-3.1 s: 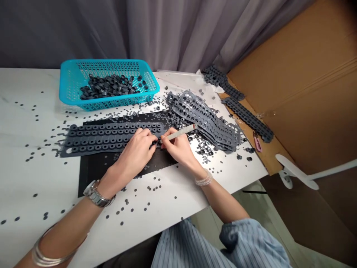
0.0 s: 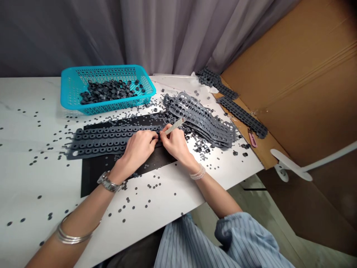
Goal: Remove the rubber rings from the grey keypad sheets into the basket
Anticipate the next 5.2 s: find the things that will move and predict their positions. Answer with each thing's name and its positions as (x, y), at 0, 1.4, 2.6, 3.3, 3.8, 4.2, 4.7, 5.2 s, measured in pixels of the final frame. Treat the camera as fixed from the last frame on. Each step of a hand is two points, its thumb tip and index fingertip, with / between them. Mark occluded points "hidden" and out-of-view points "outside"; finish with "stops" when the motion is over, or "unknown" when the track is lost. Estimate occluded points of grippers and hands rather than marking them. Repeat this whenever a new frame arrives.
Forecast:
grey keypad sheet with rings: (118, 141) (123, 135) (119, 138) (125, 137) (125, 137) (122, 139) (122, 139) (124, 137)

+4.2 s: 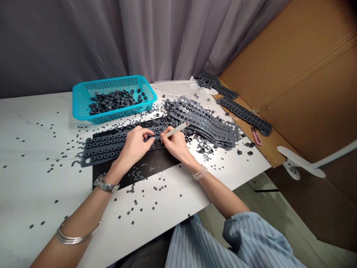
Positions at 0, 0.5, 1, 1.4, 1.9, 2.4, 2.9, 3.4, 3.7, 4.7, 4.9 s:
small dark rubber rings: (147, 138) (144, 135) (141, 133) (138, 137) (138, 137) (139, 138) (139, 138) hidden hidden (138, 131) (100, 98)
left hand: (154, 138)/(155, 135) (155, 140)/(158, 143) (140, 133)/(142, 130) (138, 134)/(139, 133) (152, 146)/(155, 143) (142, 136)/(140, 135) (138, 134)/(142, 129) (151, 139)/(154, 137) (156, 143)/(156, 143) (136, 126)/(136, 126) (108, 86)/(104, 84)

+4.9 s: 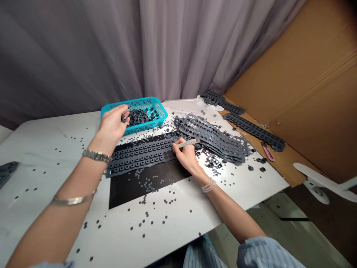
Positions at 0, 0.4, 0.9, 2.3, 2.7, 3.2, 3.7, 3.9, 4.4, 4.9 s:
white pen-like poking tool: (187, 144) (189, 143) (180, 148) (191, 142) (183, 144) (177, 146) (186, 142) (189, 141) (186, 144) (178, 149)
small dark rubber rings: hidden hidden hidden (158, 145) (157, 145) (155, 146) (154, 146) (155, 144) (149, 145) hidden
left hand: (131, 109)/(128, 107) (124, 107)/(125, 105) (160, 159)/(165, 158) (156, 147)/(157, 143) (153, 151)/(156, 148) (163, 154)/(166, 155) (153, 145)/(153, 144) (153, 146)/(154, 145) (149, 143)/(149, 143) (156, 154)/(157, 154)
right hand: (175, 144)/(176, 149) (175, 143)/(177, 149) (169, 152)/(171, 158) (176, 143)/(177, 149) (170, 146)/(172, 152) (167, 149)/(169, 153) (172, 143)/(173, 149) (174, 142)/(176, 148) (171, 146)/(172, 151) (165, 154)/(167, 159)

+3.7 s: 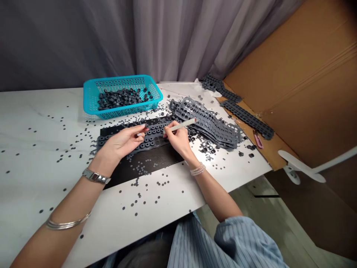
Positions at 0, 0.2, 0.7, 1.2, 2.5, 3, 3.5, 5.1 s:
white pen-like poking tool: (181, 126) (184, 125) (180, 127) (171, 132) (182, 127) (174, 128) (166, 132) (172, 130)
small dark rubber rings: (146, 128) (147, 126) (141, 126) hidden (143, 133) (140, 138) hidden hidden
left hand: (145, 128)/(144, 126) (145, 128)/(146, 127) (141, 125)/(140, 124) (148, 137)/(149, 137) (143, 132)/(149, 128) (146, 133)/(148, 126) (155, 140)/(156, 143) unknown
right hand: (166, 126)/(167, 132) (168, 125)/(169, 131) (164, 129)/(166, 134) (158, 137)/(160, 142) (166, 129)/(167, 134) (160, 131)/(162, 136) (158, 134)/(158, 138) (159, 134)/(160, 140)

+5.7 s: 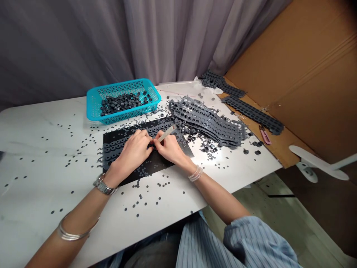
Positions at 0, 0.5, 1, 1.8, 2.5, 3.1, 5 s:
white pen-like poking tool: (165, 135) (168, 131) (178, 127) (166, 133) (180, 125) (167, 133) (167, 133)
left hand: (152, 145)/(153, 148) (139, 139)/(138, 137) (141, 140)/(143, 133) (152, 143)/(155, 142) (142, 137)/(145, 132) (140, 137)/(143, 138) (145, 142)/(145, 141)
right hand: (155, 140)/(157, 144) (156, 138)/(158, 143) (162, 131)/(164, 136) (155, 137)/(157, 141) (163, 127)/(165, 133) (155, 139)/(156, 144) (154, 139)/(156, 144)

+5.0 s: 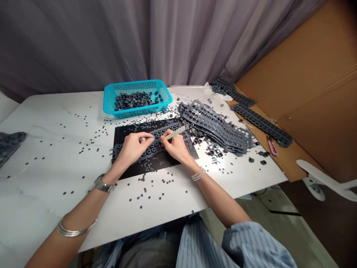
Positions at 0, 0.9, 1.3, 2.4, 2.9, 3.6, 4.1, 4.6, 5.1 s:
white pen-like poking tool: (176, 132) (183, 129) (189, 128) (198, 130) (179, 140) (174, 144) (185, 132) (174, 136) (170, 134)
grey keypad sheet with rings: (152, 143) (152, 143) (152, 143) (152, 143) (150, 143) (150, 144) (149, 149) stops
left hand: (154, 139)/(154, 138) (144, 133)/(142, 131) (143, 134)/(147, 128) (113, 90)/(114, 88) (157, 152)/(160, 151) (155, 151)/(156, 156) (143, 140)/(146, 132) (150, 143)/(152, 140) (151, 144)/(151, 146)
right hand: (162, 137)/(164, 142) (166, 131)/(167, 136) (171, 128)/(173, 133) (179, 127)/(181, 135) (161, 141)/(165, 148) (159, 145)/(161, 151) (165, 133)/(168, 139) (157, 140)/(161, 147) (157, 141)/(159, 146)

